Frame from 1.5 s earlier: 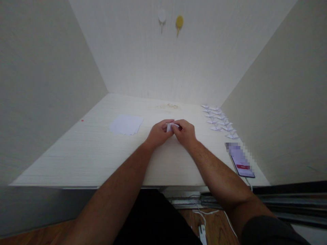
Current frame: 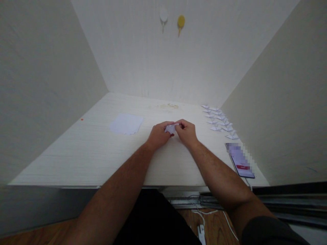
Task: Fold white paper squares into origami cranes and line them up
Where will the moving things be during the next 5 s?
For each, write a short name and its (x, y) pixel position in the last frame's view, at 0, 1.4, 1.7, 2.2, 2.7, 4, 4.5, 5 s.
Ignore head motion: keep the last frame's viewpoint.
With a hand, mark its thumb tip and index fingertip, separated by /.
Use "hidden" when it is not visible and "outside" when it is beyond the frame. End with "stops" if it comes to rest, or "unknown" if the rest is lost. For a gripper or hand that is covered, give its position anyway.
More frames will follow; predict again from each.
left hand: (171, 132)/(175, 124) (166, 131)/(169, 122) (169, 131)/(170, 122) (168, 130)/(170, 124) (174, 127)/(172, 120) (173, 127)/(172, 123) (172, 126)/(172, 122) (172, 123)/(169, 124)
right hand: (177, 126)/(173, 126) (175, 130)/(170, 127) (173, 133)/(169, 134) (174, 128)/(173, 129) (175, 126)/(174, 120) (176, 123)/(176, 123) (174, 124)/(176, 121) (172, 124)/(175, 126)

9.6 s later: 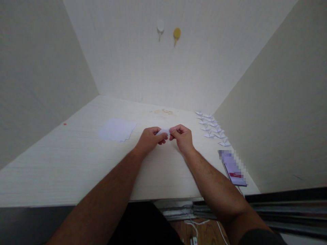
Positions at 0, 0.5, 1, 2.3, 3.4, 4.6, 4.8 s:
left hand: (168, 135)/(166, 137) (163, 128)/(158, 131) (167, 132)/(163, 134) (168, 133)/(163, 135) (166, 131)/(161, 133) (167, 135)/(165, 137) (167, 135)/(165, 137)
right hand: (170, 129)/(171, 132) (164, 135)/(168, 135) (166, 132)/(168, 135) stops

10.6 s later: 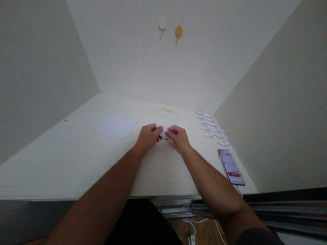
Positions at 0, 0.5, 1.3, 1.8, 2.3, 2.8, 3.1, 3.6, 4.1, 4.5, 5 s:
left hand: (163, 127)/(163, 133) (164, 129)/(163, 132) (164, 130)/(163, 134) (165, 130)/(163, 134) (166, 131)/(163, 135) (165, 130)/(163, 132) (158, 121)/(159, 125) (164, 129)/(159, 133) (163, 128)/(161, 130) (161, 132)/(165, 128) (165, 133)/(163, 135)

